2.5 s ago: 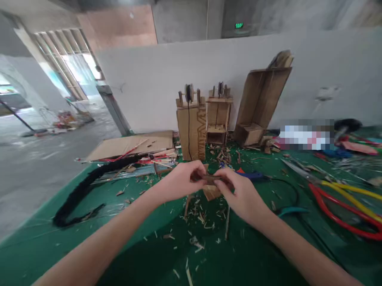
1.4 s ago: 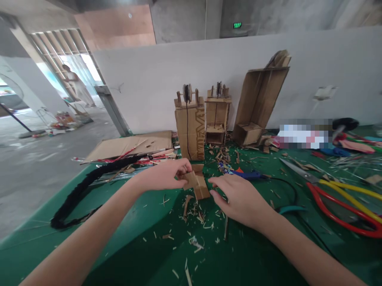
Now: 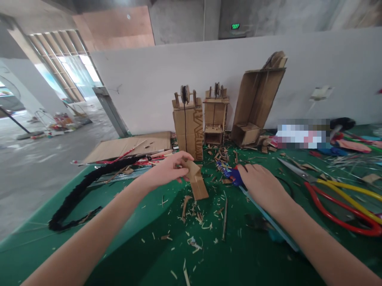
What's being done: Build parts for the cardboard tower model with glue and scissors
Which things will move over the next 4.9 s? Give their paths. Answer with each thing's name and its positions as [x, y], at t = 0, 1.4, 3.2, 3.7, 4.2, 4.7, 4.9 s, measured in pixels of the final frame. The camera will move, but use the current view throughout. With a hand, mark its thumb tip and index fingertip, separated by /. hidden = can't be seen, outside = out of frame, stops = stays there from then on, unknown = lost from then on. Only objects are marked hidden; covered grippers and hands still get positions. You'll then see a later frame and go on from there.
blue hot glue gun: [238, 176] [224, 182] hidden hidden [229, 178] [237, 169] [236, 171]
small square cardboard piece: [192, 169] [186, 159] [186, 158] [186, 158] [189, 163] [202, 191] [203, 191]
left hand: [190, 171]/[194, 162] [187, 155]/[190, 155] [187, 156]/[189, 154] [188, 155]/[189, 154] [191, 158]/[191, 159] [204, 189]/[206, 194] [204, 187]/[205, 195]
right hand: [256, 179]/[240, 171] [214, 186]/[218, 182] unknown

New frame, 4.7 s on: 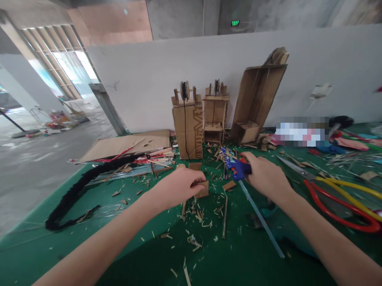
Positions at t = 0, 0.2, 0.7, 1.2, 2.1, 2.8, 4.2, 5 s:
blue hot glue gun: [238, 167] [236, 169] [235, 170] [234, 171] [233, 172] [232, 173] [218, 181] [214, 180]
left hand: [204, 187]/[206, 192] [204, 185]/[205, 193] [204, 188]/[201, 194] [198, 190]/[200, 191] [199, 199]/[204, 188] [196, 196]/[208, 190] [193, 161]/[198, 158] [194, 163]/[199, 165]
right hand: [247, 170]/[241, 156] [245, 172]/[240, 159] [247, 174]/[238, 160] [244, 177]/[239, 163] [243, 178]/[238, 161] [242, 178]/[237, 162] [222, 186]/[219, 183] [217, 183]/[220, 185]

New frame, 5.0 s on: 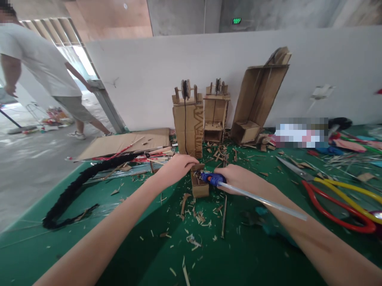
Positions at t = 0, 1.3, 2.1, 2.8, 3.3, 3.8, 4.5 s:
blue hot glue gun: [214, 180] [234, 174] [237, 173] [231, 179] [221, 176] [221, 176] [224, 177]
cardboard strip with end flap: [198, 177] [198, 177] [198, 177] [205, 176] [207, 174] [208, 173] [206, 177]
left hand: [193, 163]/[199, 164] [195, 163]/[200, 159] [184, 179]/[187, 173] [189, 180]/[194, 185] [190, 181]/[193, 184] [192, 181]/[194, 185] [191, 182]/[190, 186]
right hand: [216, 183]/[219, 185] [234, 183]/[231, 185] [238, 184]/[238, 186] [232, 190]/[234, 191] [219, 192]/[227, 190] [217, 192]/[226, 189] [223, 193]/[233, 190]

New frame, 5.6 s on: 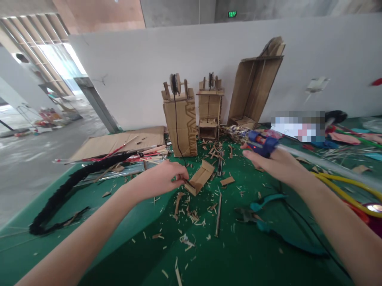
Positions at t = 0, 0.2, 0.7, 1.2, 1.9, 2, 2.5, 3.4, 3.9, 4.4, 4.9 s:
blue hot glue gun: [258, 142] [249, 152] [243, 165] [250, 166] stops
small square cardboard piece: [190, 188] [191, 187] [191, 187] [188, 184] [187, 194] [184, 192] [174, 184] [175, 178] stops
cardboard strip with end flap: [201, 177] [201, 176] [201, 176] [200, 177] [194, 180] [192, 178] [190, 169] [189, 174] [189, 174] [189, 174] [188, 184]
left hand: [184, 180]/[187, 184] [186, 187]/[190, 173] [203, 199]/[192, 160] [197, 190]/[190, 161] [192, 174]/[191, 178] [191, 172]/[191, 175] [189, 164]/[191, 167] [181, 192]/[189, 161] [178, 190]/[186, 157] [178, 190]/[187, 158] [180, 188]/[187, 153]
right hand: [244, 154]/[248, 156] [250, 160]/[250, 151] [247, 164]/[246, 153] [208, 166]/[212, 170] [206, 170]/[207, 170] [204, 172]/[205, 165] [200, 181]/[199, 156] [201, 189]/[197, 168] [201, 188]/[197, 169] [200, 188]/[197, 170] [200, 195]/[200, 158]

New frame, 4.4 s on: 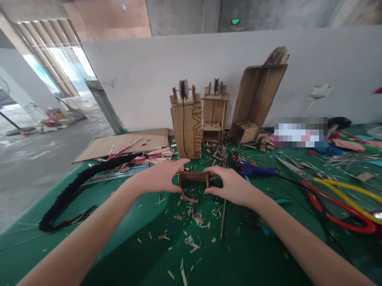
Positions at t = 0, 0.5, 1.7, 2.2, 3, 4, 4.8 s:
cardboard strip with end flap: [195, 176] [194, 186] [197, 177] stops
left hand: [184, 191]/[192, 161] [186, 190]/[193, 156] [180, 181]/[186, 168] [177, 184]/[188, 171] [180, 190]/[182, 183] stops
right hand: [205, 190]/[202, 172] [206, 197]/[206, 161] [200, 192]/[200, 171] [203, 196]/[199, 172] stops

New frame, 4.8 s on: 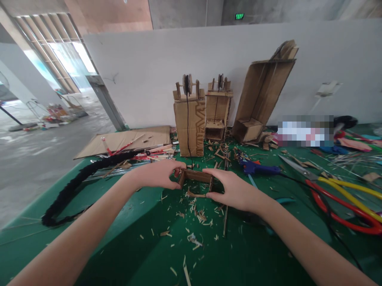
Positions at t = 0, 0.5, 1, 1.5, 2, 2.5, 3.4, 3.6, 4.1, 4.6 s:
small square cardboard piece: [182, 178] [182, 178] [182, 178] [183, 177] [185, 174] [187, 172] [151, 153] [151, 161] [177, 194] [160, 171]
cardboard strip with end flap: [198, 176] [198, 177] [198, 177] [206, 181] [202, 183] [201, 179] [166, 138] [163, 144] [197, 177] [182, 158]
left hand: [181, 188]/[184, 180] [180, 188]/[185, 180] [182, 190]/[190, 172] [201, 175]/[205, 173] [200, 169]/[206, 174] [195, 165]/[203, 169] [162, 133]/[168, 132] [160, 137]/[168, 137] [199, 167]/[201, 169] [188, 150]/[188, 151]
right hand: [208, 194]/[201, 171] [209, 194]/[201, 170] [207, 200]/[202, 169] [240, 158]/[232, 148] [239, 169]/[229, 163] [221, 190]/[218, 184] [223, 194]/[233, 202] [214, 188]/[218, 184] [210, 181]/[206, 185] [216, 201]/[210, 204]

